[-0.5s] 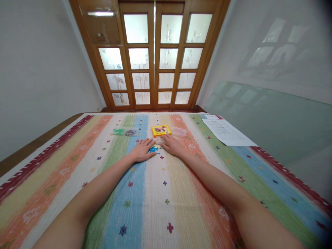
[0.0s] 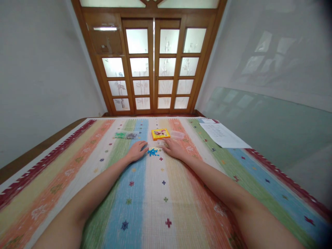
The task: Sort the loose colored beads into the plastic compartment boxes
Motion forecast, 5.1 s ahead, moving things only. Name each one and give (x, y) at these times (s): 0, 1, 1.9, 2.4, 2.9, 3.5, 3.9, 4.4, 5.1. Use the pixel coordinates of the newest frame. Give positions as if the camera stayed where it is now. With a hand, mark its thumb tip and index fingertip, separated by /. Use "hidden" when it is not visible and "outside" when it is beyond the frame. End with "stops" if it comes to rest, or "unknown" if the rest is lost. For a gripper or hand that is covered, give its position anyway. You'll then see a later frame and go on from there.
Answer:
small clear plastic container: (160, 142) (160, 142) (160, 142) (155, 144) (156, 142) (153, 144) (155, 141) (156, 146) (152, 145)
left hand: (149, 148)/(148, 144) (134, 151)/(130, 143) (135, 151)/(133, 145) (148, 149)/(151, 145) (152, 149)/(155, 146) (155, 148)/(154, 142) (151, 151)/(152, 137) (148, 150)/(158, 141) (153, 147)/(153, 142)
right hand: (163, 147)/(163, 140) (173, 150)/(174, 143) (166, 150)/(165, 142) (157, 148)/(156, 143) (159, 144)/(158, 140) (157, 147)/(154, 143) (162, 143)/(159, 138) (162, 147)/(158, 141) (156, 148)/(153, 143)

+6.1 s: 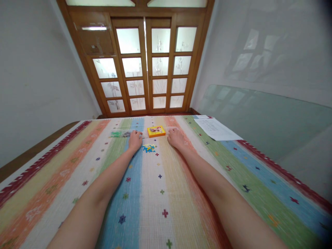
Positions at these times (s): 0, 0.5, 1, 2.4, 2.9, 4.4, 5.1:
clear plastic box: (127, 134) (127, 134) (127, 134) (132, 134) (147, 142) (150, 138) (146, 137)
left hand: (141, 137)/(142, 134) (145, 136)/(144, 133) (147, 135)/(144, 132) (134, 137)/(132, 130) (150, 144)/(146, 137) (140, 144)/(142, 131) (147, 142)/(141, 129)
right hand: (169, 136)/(169, 133) (169, 137)/(168, 133) (169, 137)/(168, 133) (160, 137)/(158, 134) (153, 144)/(151, 143) (160, 141)/(156, 139) (154, 144)/(148, 140)

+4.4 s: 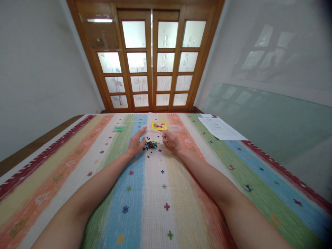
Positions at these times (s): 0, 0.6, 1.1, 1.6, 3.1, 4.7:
clear plastic box: (154, 133) (150, 133) (132, 129) (136, 127) stops
clear plastic box: (119, 129) (119, 129) (119, 129) (118, 128) (153, 136) (148, 130)
left hand: (144, 139)/(146, 127) (151, 137)/(145, 124) (132, 130)/(126, 124) (133, 127)/(129, 121) (156, 139)/(152, 131) (147, 131)/(148, 125)
right hand: (164, 137)/(160, 135) (158, 140)/(152, 136) (158, 139)/(155, 132) (160, 138)/(157, 131) (158, 140)/(155, 138) (158, 140)/(152, 134)

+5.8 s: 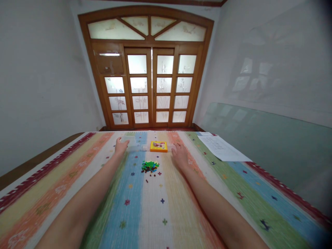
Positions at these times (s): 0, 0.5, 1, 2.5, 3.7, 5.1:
yellow cardboard box: (159, 146) (159, 146) (155, 146) (130, 145) stops
clear plastic box: (124, 144) (125, 144) (126, 145) (104, 144) stops
clear plastic box: (173, 147) (173, 147) (169, 147) (143, 147) (146, 146) (146, 146)
pile of colored beads: (150, 167) (150, 167) (150, 167) (150, 167) (157, 167) hidden
right hand: (173, 149)/(173, 144) (174, 152)/(173, 148) (170, 155)/(170, 149) (149, 150)/(147, 145) (165, 152)/(162, 154) (164, 153)/(162, 155)

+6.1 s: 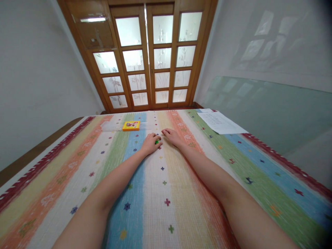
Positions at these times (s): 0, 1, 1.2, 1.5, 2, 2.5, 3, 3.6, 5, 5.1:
clear plastic box: (146, 125) (146, 125) (146, 125) (146, 125) (146, 125) (146, 125) (144, 126) (137, 126) stops
pile of colored beads: (157, 142) (155, 140) (149, 141) (136, 140) (116, 140) (112, 140) (113, 141) (111, 141) (108, 143) (108, 143)
left hand: (162, 143)/(161, 140) (158, 141)/(158, 141) (152, 140)/(152, 141) (139, 140)/(139, 141) (120, 140)/(120, 140) (116, 137)/(115, 137) (119, 141)/(120, 139) (117, 140)/(119, 140) (155, 150)/(154, 140) (155, 151)/(154, 140)
right hand: (164, 131)/(162, 133) (164, 132)/(162, 134) (164, 132)/(162, 134) (164, 132)/(162, 135) (164, 133)/(161, 135) (163, 134)/(160, 135) (147, 133)/(148, 126) (142, 132)/(142, 125) (157, 149)/(156, 140) (157, 149)/(156, 140)

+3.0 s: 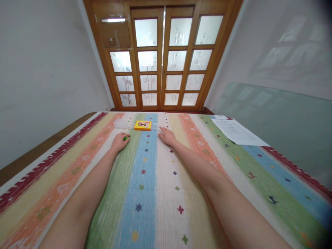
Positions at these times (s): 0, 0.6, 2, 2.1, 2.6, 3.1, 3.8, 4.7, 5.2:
left hand: (130, 139)/(131, 137) (129, 138)/(130, 138) (167, 153)/(166, 142) stops
right hand: (159, 134)/(160, 127) (153, 133)/(154, 126) (169, 152)/(168, 142) (169, 152)/(168, 142) (169, 152)/(168, 142) (168, 155)/(168, 143) unknown

